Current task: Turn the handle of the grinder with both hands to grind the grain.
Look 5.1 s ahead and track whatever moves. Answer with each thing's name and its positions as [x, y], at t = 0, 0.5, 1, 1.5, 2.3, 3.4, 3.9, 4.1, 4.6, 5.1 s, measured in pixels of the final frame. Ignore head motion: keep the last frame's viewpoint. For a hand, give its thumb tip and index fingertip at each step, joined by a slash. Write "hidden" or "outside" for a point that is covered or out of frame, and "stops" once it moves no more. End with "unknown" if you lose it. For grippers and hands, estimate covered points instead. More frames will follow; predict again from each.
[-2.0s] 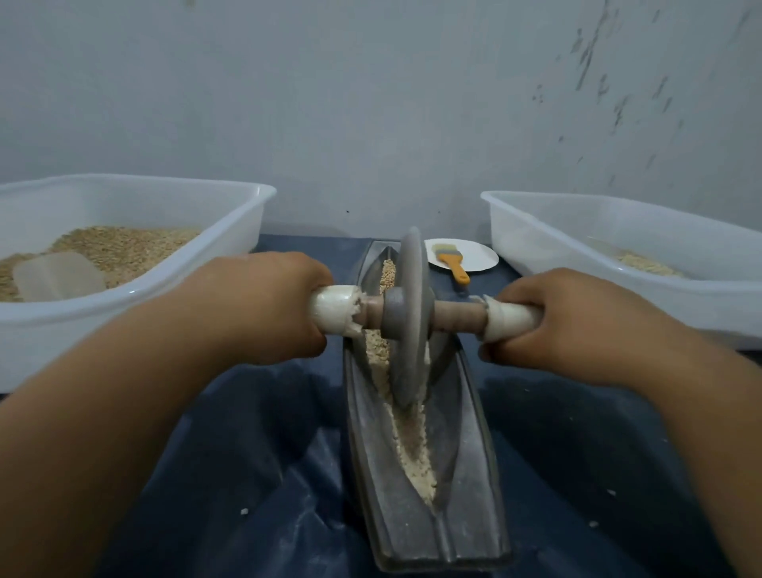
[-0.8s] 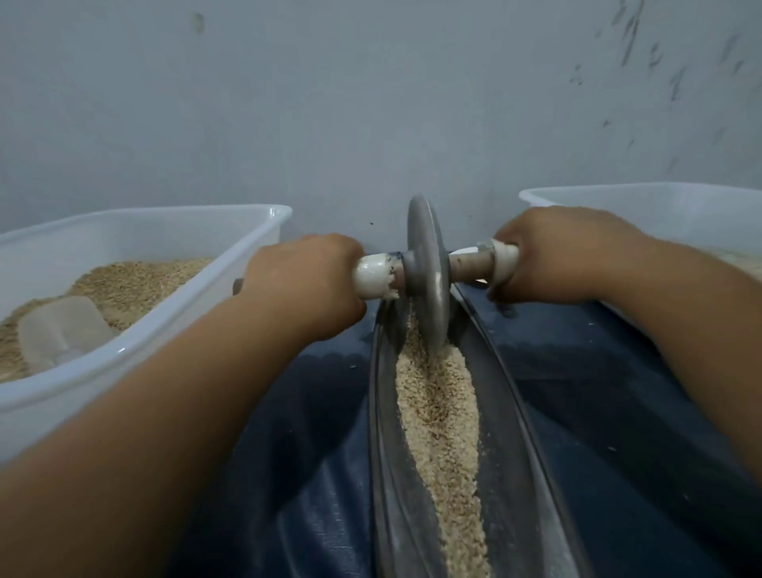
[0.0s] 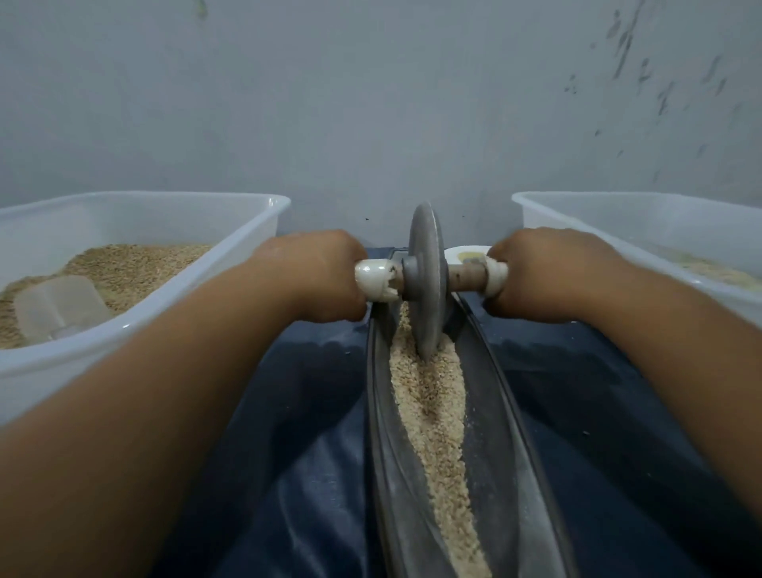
metal grinding wheel with axle handles: [427, 278] [440, 310] [436, 299] [436, 303] [432, 304] [436, 328] [437, 312] [437, 316] [440, 331] [442, 319]
left hand: [358, 305]/[353, 288] [354, 319]/[345, 305] [361, 306]/[353, 296] [352, 310]/[352, 296] [360, 299]/[356, 287] [330, 341]/[331, 326] [352, 308]/[346, 298] [347, 318]/[344, 307] [325, 353]/[327, 333] [348, 316]/[344, 307]
right hand: [483, 300]/[466, 277] [498, 334]/[518, 328] [497, 324]/[514, 319] [501, 327]/[518, 320] [495, 317]/[513, 317] [500, 320]/[532, 333] [503, 316]/[520, 321] [505, 311]/[526, 319] [501, 322]/[534, 334] [504, 307]/[530, 328]

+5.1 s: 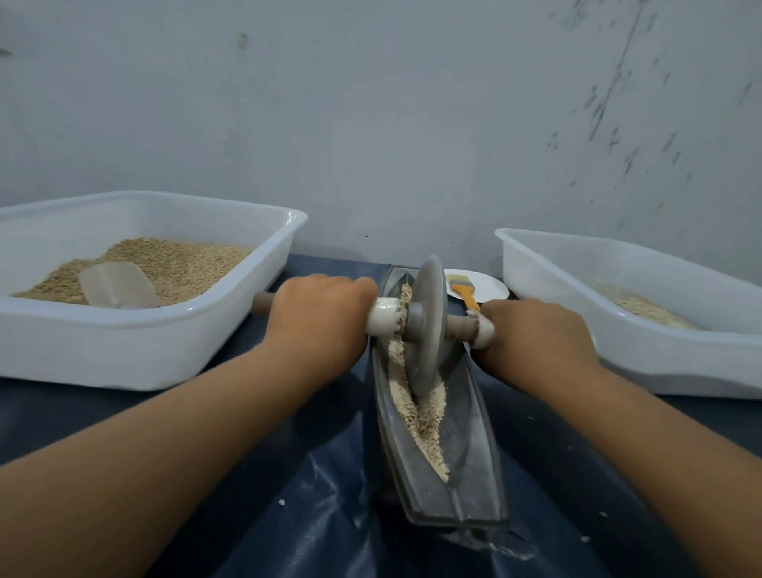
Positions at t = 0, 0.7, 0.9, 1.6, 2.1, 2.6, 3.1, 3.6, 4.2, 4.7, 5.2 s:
metal grinding wheel with axle handles: [430, 324] [428, 341] [426, 333] [424, 334] [430, 347] [425, 347] [432, 356] [431, 349] [432, 356] [426, 338] [426, 349]
left hand: [356, 315]/[356, 307] [343, 335]/[348, 327] [352, 324]/[351, 321] [349, 328]/[346, 325] [339, 352]/[346, 340] [338, 346]/[342, 339] [329, 364]/[341, 354] [334, 343]/[343, 339] [330, 359]/[337, 350] [349, 325]/[348, 324] [337, 357]/[339, 348]
right hand: [478, 319]/[496, 337] [490, 347]/[505, 346] [483, 328]/[495, 331] [490, 335]/[495, 330] [505, 358]/[511, 353] [505, 362]/[508, 351] [514, 386]/[515, 365] [507, 391]/[508, 355] [514, 402]/[513, 357] [504, 366]/[496, 335] [515, 378]/[507, 355]

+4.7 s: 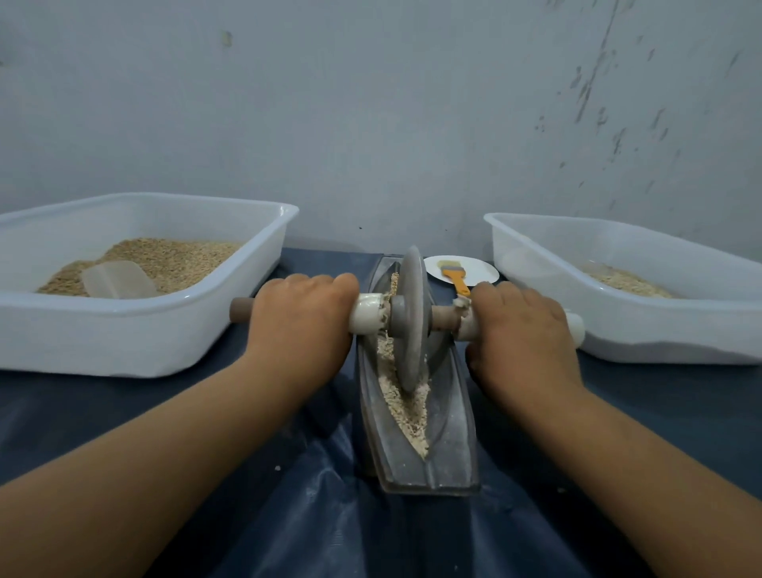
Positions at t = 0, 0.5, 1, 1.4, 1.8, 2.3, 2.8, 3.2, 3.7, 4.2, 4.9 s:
metal grinding wheel with axle handles: [412, 317] [412, 328] [418, 310] [416, 299] [408, 291] [417, 296] [405, 300] [410, 308] [412, 312] [413, 318] [409, 326]
left hand: [338, 308]/[337, 306] [329, 339]/[329, 329] [339, 302]/[343, 292] [351, 289]/[350, 281] [352, 286]/[349, 278] [355, 287]/[355, 279] [345, 295]/[345, 287] [343, 305]/[344, 298] [344, 306]/[344, 301] [340, 309]/[338, 307] [330, 327]/[332, 320]
right hand: [487, 341]/[478, 312] [498, 351]/[488, 329] [480, 317]/[478, 311] [467, 307]/[470, 306] [455, 300]/[457, 297] [463, 311]/[468, 308] [463, 309]/[461, 302] [471, 314]/[472, 311] [468, 310]/[467, 306] [474, 320]/[476, 312] [491, 351]/[481, 322]

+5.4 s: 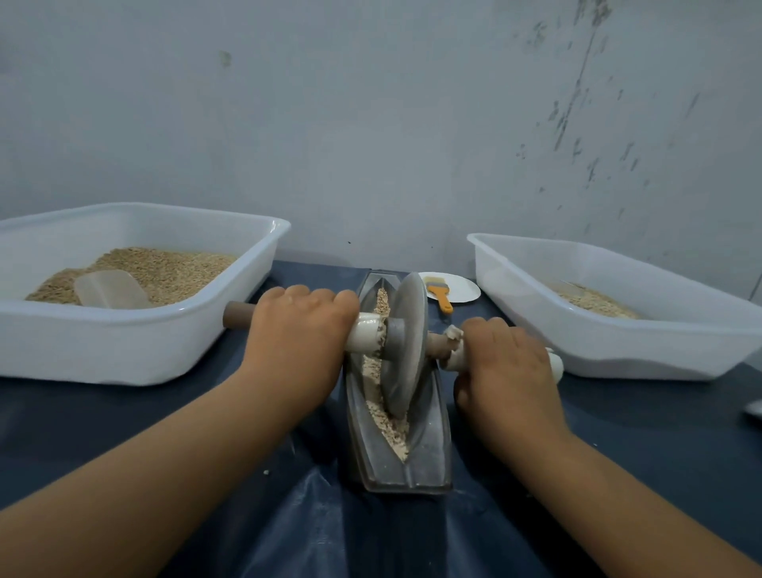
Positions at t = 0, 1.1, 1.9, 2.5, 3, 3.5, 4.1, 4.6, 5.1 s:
metal grinding wheel with axle handles: [407, 342] [399, 349] [402, 354] [405, 349] [387, 346] [391, 352] [401, 353] [398, 345] [409, 344]
left hand: [334, 331]/[339, 320] [312, 365]/[318, 350] [309, 374]/[319, 356] [305, 364]/[324, 343] [292, 378]/[312, 353] [292, 390]/[312, 362] [299, 382]/[319, 353] [307, 367]/[326, 337] [329, 344]/[343, 318]
right hand: [469, 374]/[461, 345] [479, 397]/[475, 340] [479, 412]/[477, 344] [482, 423]/[477, 345] [454, 382]/[461, 315] [464, 404]/[467, 332] [485, 419]/[478, 342] [469, 392]/[465, 320] [467, 403]/[464, 336]

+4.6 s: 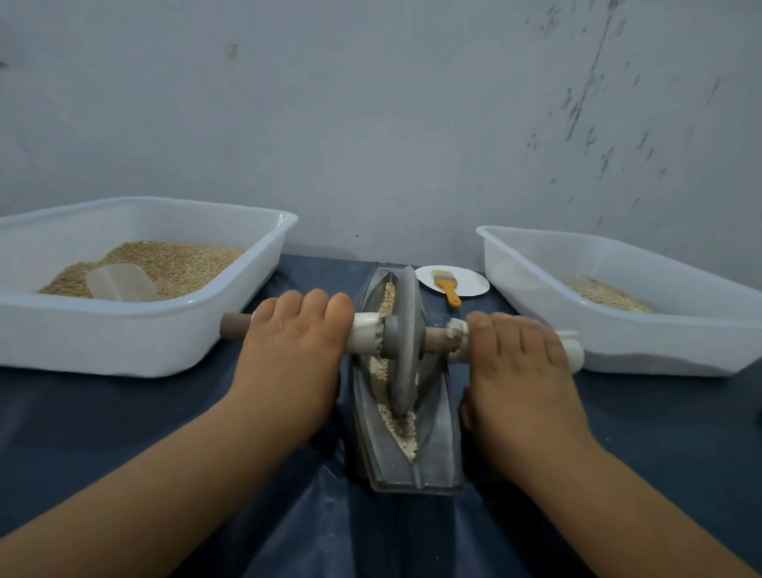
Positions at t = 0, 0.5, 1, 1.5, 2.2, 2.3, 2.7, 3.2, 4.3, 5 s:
metal grinding wheel with axle handles: [406, 338] [417, 337] [405, 341] [402, 330] [397, 332] [399, 325] [398, 318] [400, 308] [416, 302] [404, 320]
left hand: [315, 360]/[333, 330] [337, 337]/[351, 312] [310, 352]/[330, 334] [336, 337]/[333, 322] [324, 343]/[328, 329] [335, 330]/[332, 316] [345, 320]/[340, 309] [353, 305]/[347, 296] [351, 305]/[359, 290] [338, 332]/[347, 319]
right hand: [478, 386]/[475, 313] [476, 397]/[474, 330] [479, 394]/[472, 339] [465, 350]/[463, 327] [467, 339]/[465, 327] [465, 333]/[460, 325] [458, 326]/[458, 325] [445, 314]/[455, 316] [446, 347]/[436, 317] [449, 342]/[460, 335]

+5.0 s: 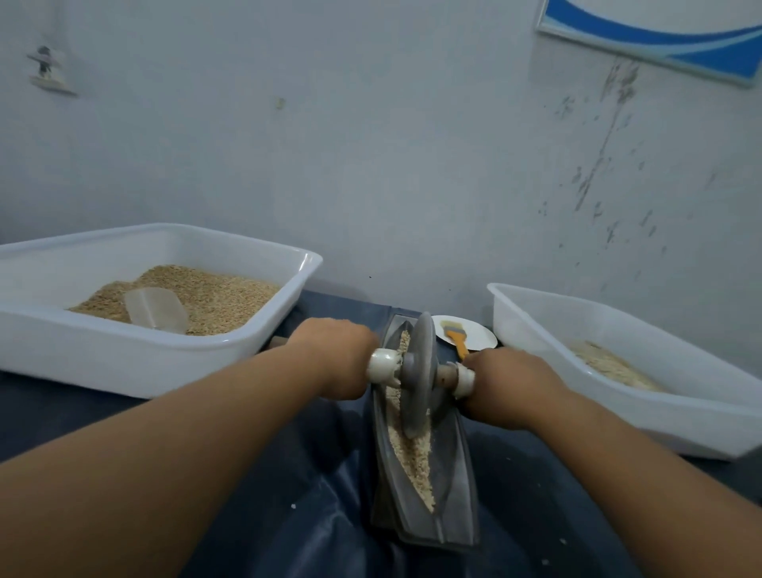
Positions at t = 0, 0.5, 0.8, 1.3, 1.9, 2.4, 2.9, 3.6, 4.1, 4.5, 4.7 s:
metal grinding wheel with axle handles: [419, 373] [433, 404] [420, 377] [423, 379] [430, 390] [435, 403] [413, 393] [423, 397] [421, 384] [421, 387] [425, 401]
left hand: [355, 378]/[365, 366] [348, 400]/[360, 385] [355, 375]/[365, 365] [359, 370]/[369, 361] [360, 372]/[369, 362] [354, 388]/[362, 377] [345, 388]/[346, 382] [344, 395]/[353, 383] [358, 367]/[359, 361] [355, 370]/[358, 366] [334, 400]/[350, 384]
right hand: [460, 399]/[471, 393] [488, 449]/[500, 435] [467, 409]/[474, 402] [470, 414]/[472, 405] [476, 430]/[483, 421] [480, 429]/[495, 426] [479, 399]/[489, 404] [482, 409]/[493, 412] [473, 391]/[478, 397] [471, 387]/[485, 394] [490, 424]/[494, 412]

